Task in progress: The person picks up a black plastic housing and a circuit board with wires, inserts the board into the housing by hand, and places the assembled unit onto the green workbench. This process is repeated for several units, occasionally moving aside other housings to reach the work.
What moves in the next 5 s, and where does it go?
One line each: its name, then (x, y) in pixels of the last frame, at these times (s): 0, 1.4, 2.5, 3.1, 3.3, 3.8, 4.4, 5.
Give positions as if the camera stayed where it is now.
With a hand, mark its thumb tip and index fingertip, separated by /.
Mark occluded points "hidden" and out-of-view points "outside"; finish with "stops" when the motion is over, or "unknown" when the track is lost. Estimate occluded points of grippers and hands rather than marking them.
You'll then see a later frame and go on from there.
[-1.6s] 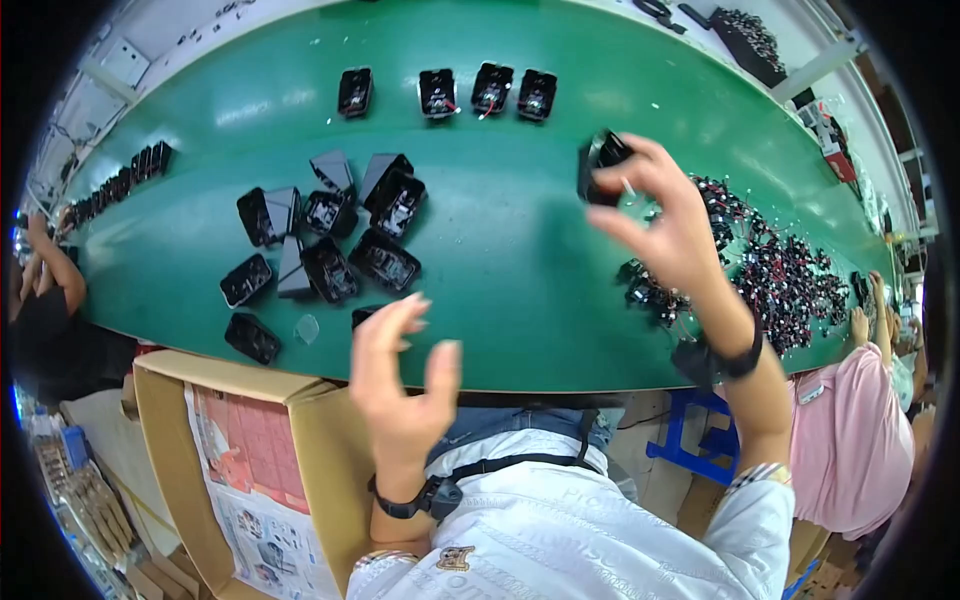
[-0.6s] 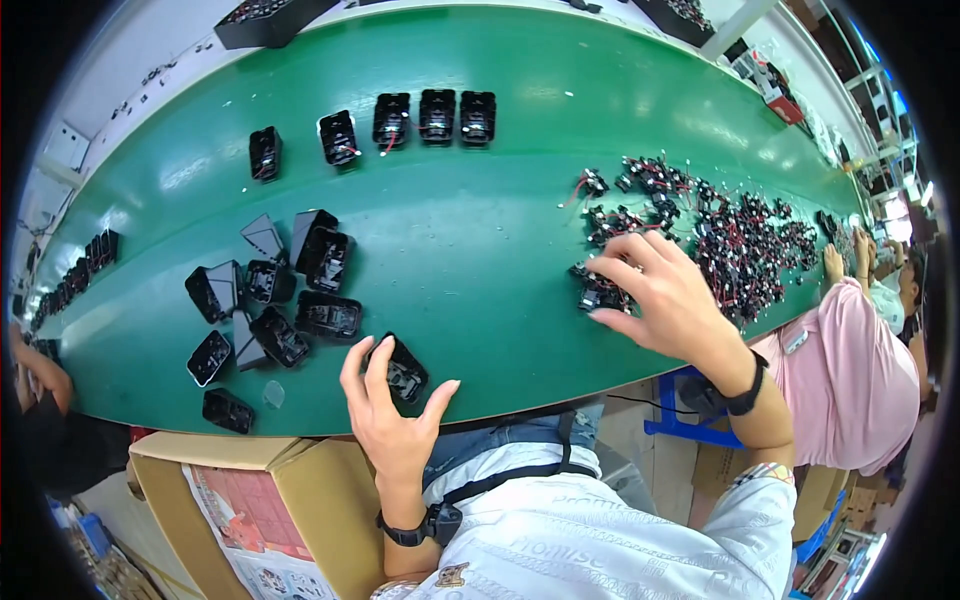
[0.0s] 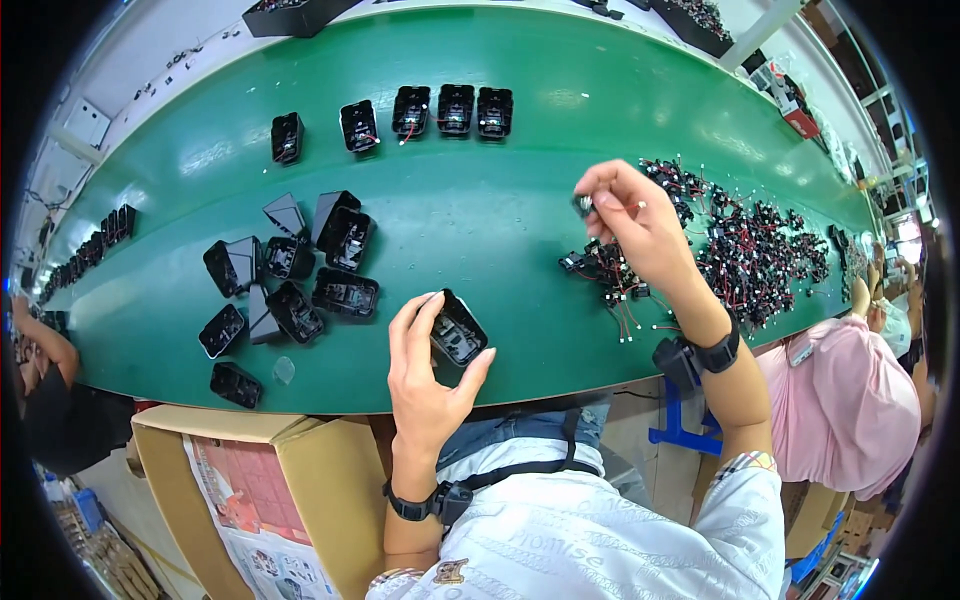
black plastic housing: (454, 328) (487, 371) (492, 382) (506, 380) (496, 373) (499, 259) (488, 111) (457, 119)
black plastic housing: (345, 294) (345, 294) (345, 294) (345, 294) (345, 294) (345, 294) (344, 290) (427, 298)
small circuit board with wires: (585, 204) (544, 388) (505, 404) (496, 400) (492, 382) hidden hidden hidden
small circuit board with wires: (571, 262) (571, 262) (571, 262) (571, 262) (571, 262) (571, 262) (571, 262) (536, 256)
left hand: (479, 353)/(438, 296) (523, 405)/(493, 331) (527, 416)/(492, 356) (534, 420)/(492, 355) (531, 423)/(480, 333) (450, 313)/(417, 289) (385, 302)/(342, 268) (446, 325)/(428, 273)
right hand: (596, 191)/(577, 191) (555, 395)/(550, 384) (533, 414)/(513, 404) (522, 414)/(513, 399) (523, 405)/(503, 386) (520, 300)/(507, 258) (506, 138)/(495, 106) (544, 265)/(533, 254)

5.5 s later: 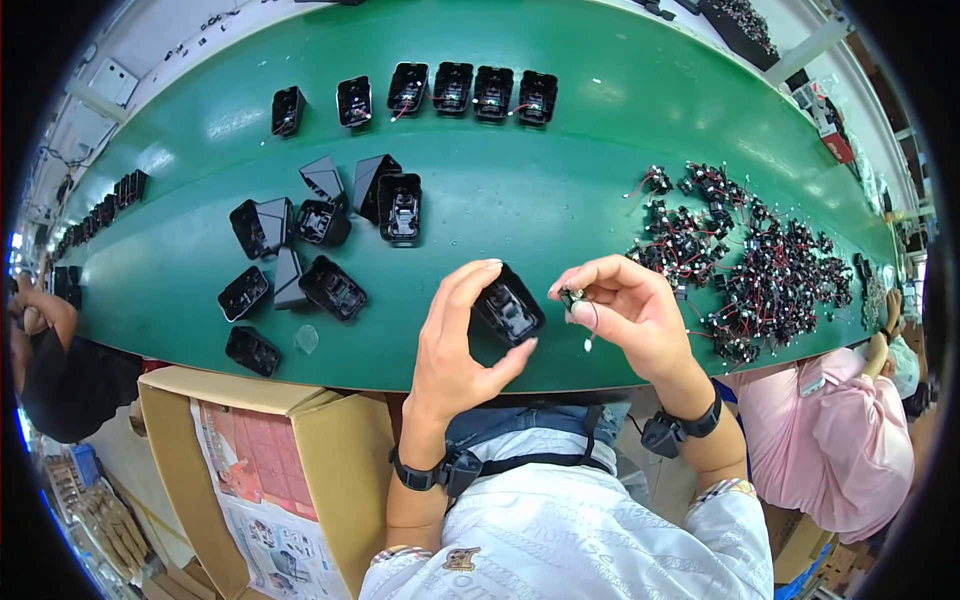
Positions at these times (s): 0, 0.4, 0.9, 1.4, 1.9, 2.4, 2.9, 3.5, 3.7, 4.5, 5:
black plastic housing: (507, 304) (529, 322) (527, 327) (528, 341) (531, 351) (546, 357) (553, 99) (526, 102) stops
black plastic housing: (399, 208) (399, 208) (399, 208) (399, 208) (399, 208) (399, 208) (399, 208) (400, 220) (479, 286) (513, 296) (522, 321)
small circuit board with wires: (571, 297) (565, 328) (561, 337) (542, 361) (538, 369) (543, 373) hidden hidden hidden hidden hidden
small circuit board with wires: hidden hidden hidden hidden hidden hidden hidden hidden hidden (666, 177) (586, 306)
left hand: (519, 336)/(497, 266) (539, 369)/(507, 276) (541, 371)/(506, 281) (543, 383)/(500, 289) (551, 398)/(515, 303) (553, 416)/(507, 313) (423, 241)/(404, 178) (409, 252)/(398, 176) (491, 309)/(479, 234) (534, 319)/(515, 249) (545, 352)/(517, 282)
right hand: (578, 313)/(571, 283) (575, 334)/(578, 315) (580, 335)/(585, 327) (565, 364)/(567, 349) (545, 372)/(546, 361) (568, 423)/(551, 382) (552, 132)/(555, 111) (595, 143)/(593, 111) (644, 274)/(646, 232) (682, 168)/(667, 147) (593, 302)/(577, 295)

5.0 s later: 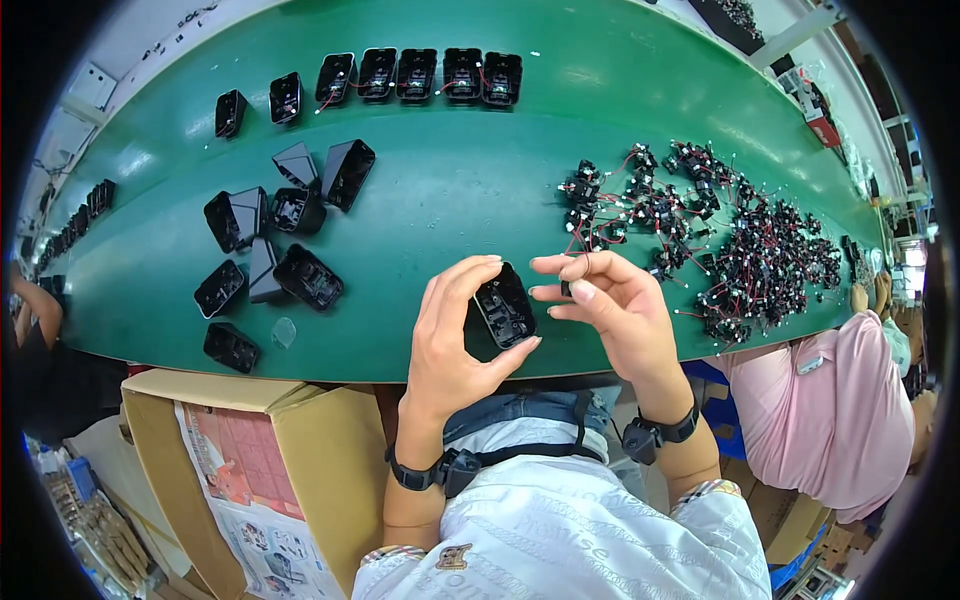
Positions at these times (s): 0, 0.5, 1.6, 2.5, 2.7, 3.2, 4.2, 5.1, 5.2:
black plastic housing: (504, 306) (520, 329) (523, 341) (534, 360) (527, 352) (539, 353) (523, 357) (529, 67) (511, 63)
small circuit board with wires: (570, 288) (559, 333) (551, 334) (537, 349) (538, 343) (544, 363) (527, 370) hidden hidden
left hand: (530, 337)/(498, 265) (549, 369)/(519, 288) (554, 382)/(524, 295) (550, 398)/(537, 298) (549, 394)/(526, 292) (564, 392)/(523, 302) (552, 394)/(523, 292) (376, 204)/(344, 168) (385, 197)/(356, 158)
right hand: (578, 284)/(560, 277) (572, 342)/(573, 332) (573, 356)/(559, 340) (556, 353)/(546, 346) (573, 353)/(552, 341) (548, 371)/(552, 359) (547, 378)/(537, 368) (527, 115)/(540, 96) (504, 95)/(516, 81)

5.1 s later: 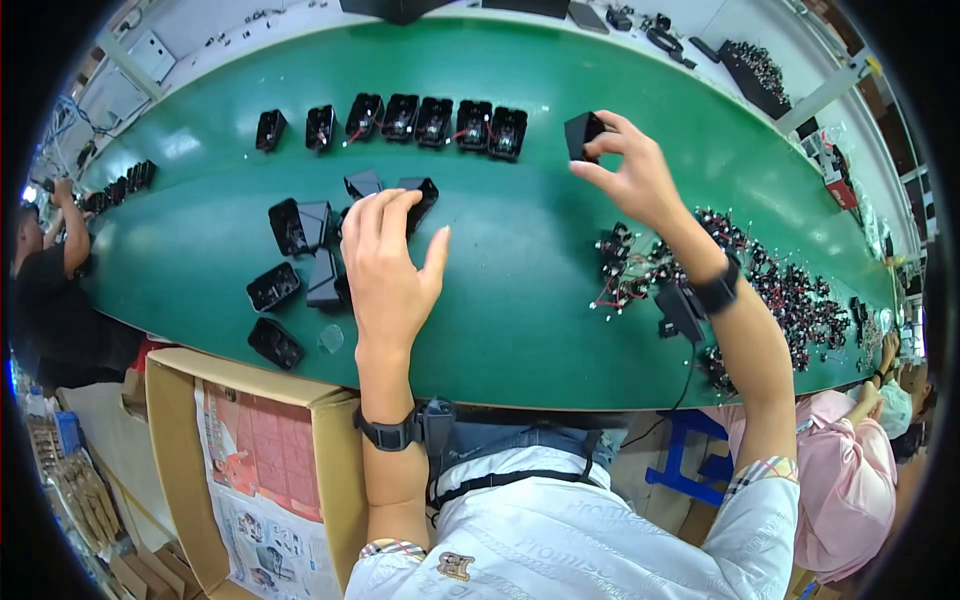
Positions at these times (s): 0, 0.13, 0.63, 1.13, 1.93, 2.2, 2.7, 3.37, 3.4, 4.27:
black plastic housing: (586, 138) (570, 127) (543, 136) stops
black plastic housing: (418, 199) (418, 199) (420, 199) (519, 275) (526, 352) (516, 354) (554, 368) (567, 390) stops
small circuit board with wires: hidden hidden hidden hidden (638, 316) (681, 304) (608, 371) (578, 384) (579, 384) (561, 398)
left hand: (440, 238)/(417, 201) (446, 233)/(427, 194) (435, 244)/(427, 201) (535, 308)/(511, 269) (525, 385)/(529, 313) (536, 377)/(529, 308) (562, 391)/(549, 318) (579, 422)/(568, 350) (580, 423)/(564, 347) (576, 421)/(561, 345)
right hand: (576, 175)/(588, 159) (556, 153)/(567, 141) (575, 162)/(575, 127) (614, 309)/(624, 289) (636, 331)/(636, 313) (679, 312)/(687, 304) (616, 371)/(624, 361) (592, 401)/(587, 389) (593, 400)/(591, 388) (576, 414)/(568, 394)

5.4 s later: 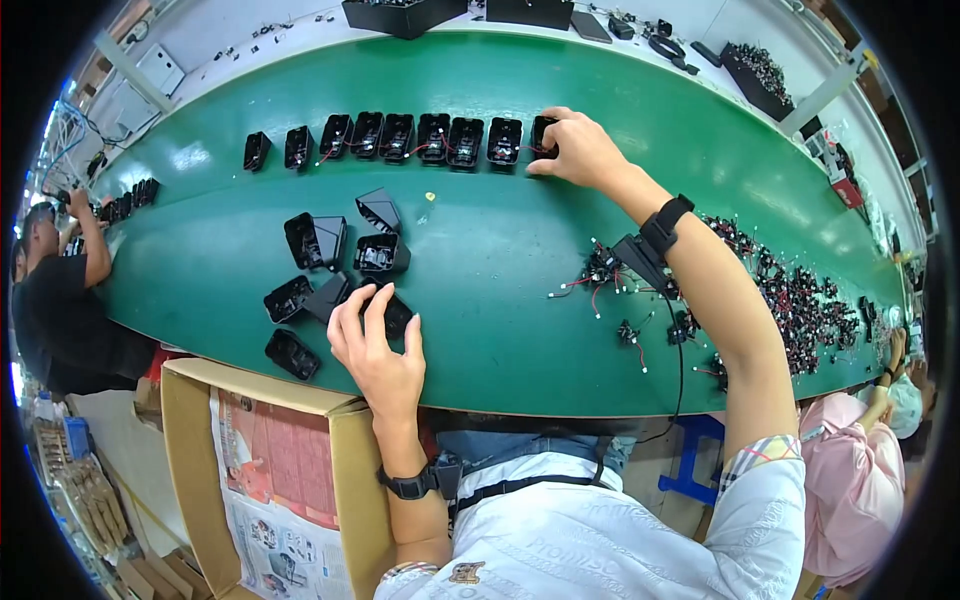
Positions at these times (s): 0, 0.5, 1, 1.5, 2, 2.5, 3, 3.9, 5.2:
black plastic housing: (389, 310) (388, 310) (483, 330) (492, 335) (518, 347) (550, 365) (551, 366) (560, 393) (566, 398)
small circuit board with wires: (629, 333) (629, 333) (632, 331) (633, 326) (615, 338) (597, 358) (585, 375) (564, 412) (567, 379)
left hand: (411, 322)/(387, 291) (421, 329)/(392, 295) (504, 352)/(486, 321) (521, 355)/(497, 319) (542, 374)/(525, 330) (573, 401)/(564, 348) (569, 404)/(580, 361) (593, 443)/(561, 354) (559, 380)/(560, 376)
right hand: (536, 171)/(552, 151) (656, 343)/(654, 306) (629, 347)/(647, 346) (632, 311)/(618, 300) (627, 345)/(619, 333) (593, 367)/(591, 354) (594, 377)/(594, 367) (566, 416)/(578, 410) (571, 394)/(577, 389)

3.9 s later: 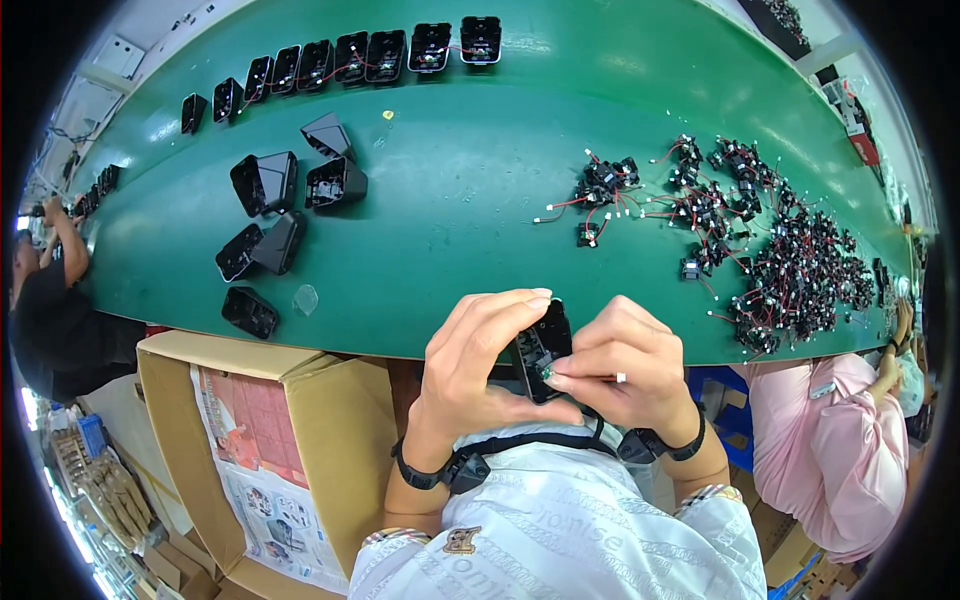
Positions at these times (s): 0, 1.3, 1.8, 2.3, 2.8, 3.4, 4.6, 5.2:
black plastic housing: (543, 349) (549, 356) (528, 350) (554, 377) (555, 333) (525, 86) (480, 30) (480, 30)
black plastic housing: (334, 183) (334, 183) (334, 183) (334, 183) (334, 183) (334, 183) (422, 210) (442, 239)
small circuit board with wires: (549, 371) (553, 331) (539, 374) (550, 391) hidden hidden hidden hidden
left hand: (585, 406)/(543, 298) (542, 330)/(546, 321) (549, 398)/(519, 290) (560, 435)/(521, 400) (567, 403)/(503, 310) (352, 196)/(326, 176) (448, 211)/(412, 167) (461, 251)/(437, 197)
right hand: (553, 372)/(567, 367) (557, 350)/(566, 341) (567, 402)/(550, 373) (570, 403)/(559, 392) (578, 392)/(568, 355) (538, 135)/(536, 109) (614, 192)/(609, 156) (627, 236)/(635, 224)

